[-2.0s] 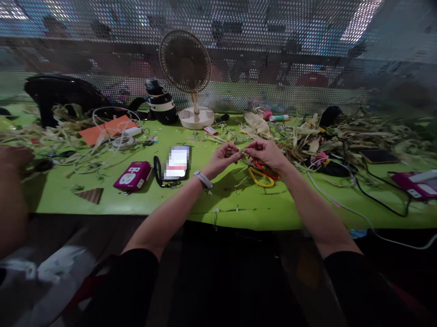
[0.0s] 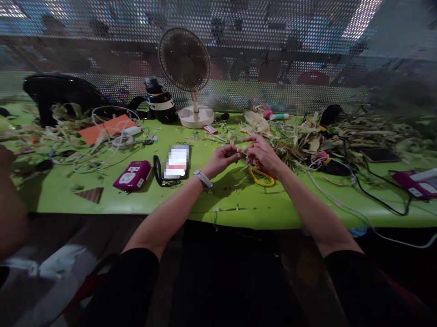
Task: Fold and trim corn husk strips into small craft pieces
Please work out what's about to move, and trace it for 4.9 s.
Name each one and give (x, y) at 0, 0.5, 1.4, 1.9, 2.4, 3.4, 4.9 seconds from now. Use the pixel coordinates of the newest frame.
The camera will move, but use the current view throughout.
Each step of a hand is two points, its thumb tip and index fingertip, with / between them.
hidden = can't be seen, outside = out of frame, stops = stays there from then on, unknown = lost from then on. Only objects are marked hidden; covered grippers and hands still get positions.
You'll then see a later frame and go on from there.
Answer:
pale folded corn husk strip: (243, 154) (245, 162) (246, 170) (243, 151) (242, 151) (239, 149) (238, 153)
left hand: (245, 157)/(240, 155) (245, 162)/(244, 158) (253, 171)/(249, 179) (244, 149)/(242, 153) (244, 152)/(243, 149) (238, 146)/(237, 141) (236, 150)/(239, 144)
right hand: (243, 150)/(244, 145) (244, 150)/(245, 150) (237, 151)/(240, 150) (252, 134)/(249, 150) (243, 144)/(248, 150) (232, 159)/(243, 166) (239, 159)/(243, 162)

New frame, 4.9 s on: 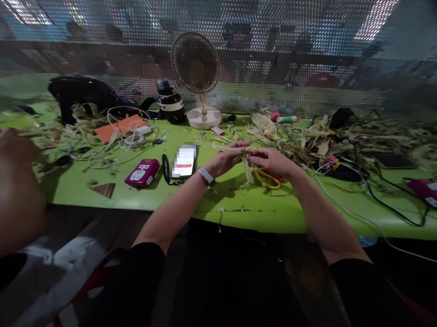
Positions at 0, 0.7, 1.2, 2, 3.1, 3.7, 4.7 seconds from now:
pale folded corn husk strip: (244, 154) (244, 154) (239, 152) (245, 163) (249, 170) (242, 153) (244, 148)
left hand: (243, 152)/(246, 145) (244, 150)/(247, 143) (241, 151)/(245, 144) (252, 171)/(250, 167) (253, 171)/(251, 172) (246, 151)/(243, 153) (243, 148)/(242, 147)
right hand: (246, 160)/(249, 163) (247, 157)/(251, 158) (251, 153)/(256, 153) (245, 159)/(243, 158) (247, 150)/(247, 151) (249, 149)/(255, 156) (243, 153)/(246, 158)

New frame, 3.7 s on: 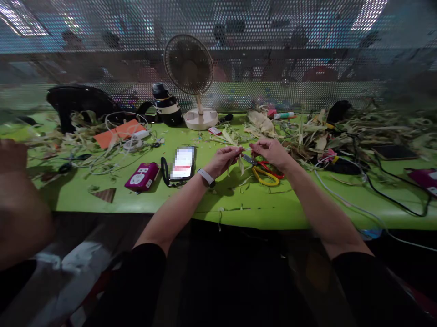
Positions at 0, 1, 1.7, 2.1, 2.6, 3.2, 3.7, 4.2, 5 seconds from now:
pale folded corn husk strip: (239, 152) (241, 147) (240, 148) (242, 145) (243, 153) (243, 148) (241, 142) (240, 145) (244, 149)
left hand: (243, 149)/(240, 151) (240, 147)/(239, 146) (240, 145)/(238, 154) (243, 145)/(236, 155) (248, 148)/(240, 155) (248, 151)/(242, 154) (247, 152)/(243, 142) (249, 153)/(244, 152) (247, 154)/(244, 158)
right hand: (246, 147)/(252, 154) (240, 152)/(244, 157) (243, 156)/(244, 160) (245, 157)/(244, 162) (247, 155)/(248, 157) (248, 150)/(248, 152) stops

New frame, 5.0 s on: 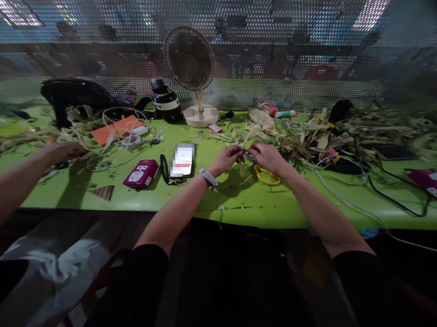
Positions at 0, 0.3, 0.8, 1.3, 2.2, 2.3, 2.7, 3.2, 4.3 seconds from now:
pale folded corn husk strip: (244, 147) (240, 148) (236, 143) (233, 143) (238, 146) (239, 148) (242, 156) (246, 166) (241, 152)
left hand: (248, 152)/(245, 157) (247, 156)/(243, 161) (236, 142)/(240, 144) (242, 147)/(240, 149) (243, 147)/(243, 151) (246, 149)/(244, 153) (254, 166)/(248, 169) (252, 176)/(248, 177) (248, 152)/(242, 155)
right hand: (248, 150)/(248, 153) (249, 150)/(250, 153) (237, 155)/(246, 161) (238, 158)/(243, 167) (245, 150)/(248, 157) (246, 150)/(250, 157) (241, 152)/(240, 153) (237, 152)/(239, 155) (245, 157)/(251, 159)

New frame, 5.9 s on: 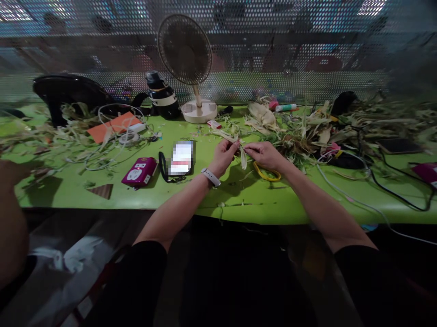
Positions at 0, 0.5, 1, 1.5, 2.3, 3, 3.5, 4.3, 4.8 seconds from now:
pale folded corn husk strip: (240, 145) (241, 145) (238, 142) (229, 134) (235, 136) (233, 136) (239, 138) stops
right hand: (244, 151)/(241, 156) (244, 145)/(245, 150) (251, 143)/(250, 141) (250, 142)/(250, 144) (244, 148)/(243, 149) (240, 161)/(235, 160) (245, 150)/(239, 149) (248, 141)/(247, 143) (247, 141)/(247, 142)

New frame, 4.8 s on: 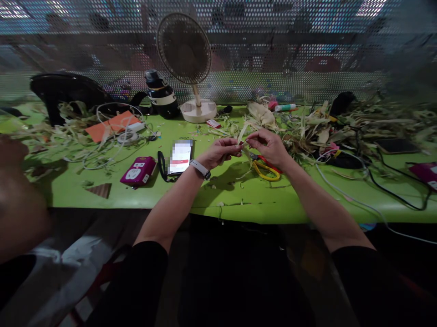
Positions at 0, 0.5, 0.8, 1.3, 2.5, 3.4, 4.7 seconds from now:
pale folded corn husk strip: (241, 139) (235, 131) (235, 132) (240, 135) (251, 139) (245, 148) (241, 140)
left hand: (243, 149)/(240, 146) (235, 140)/(232, 136) (237, 140)/(233, 135) (238, 143)/(237, 137) (243, 142)/(236, 126) (248, 139)/(244, 150) (245, 141)/(241, 141)
right hand: (246, 141)/(246, 142) (242, 144)/(246, 150) (240, 147)/(243, 151) (241, 151)/(241, 152) (251, 135)/(251, 140) (247, 145)/(244, 145) (245, 141)/(248, 143)

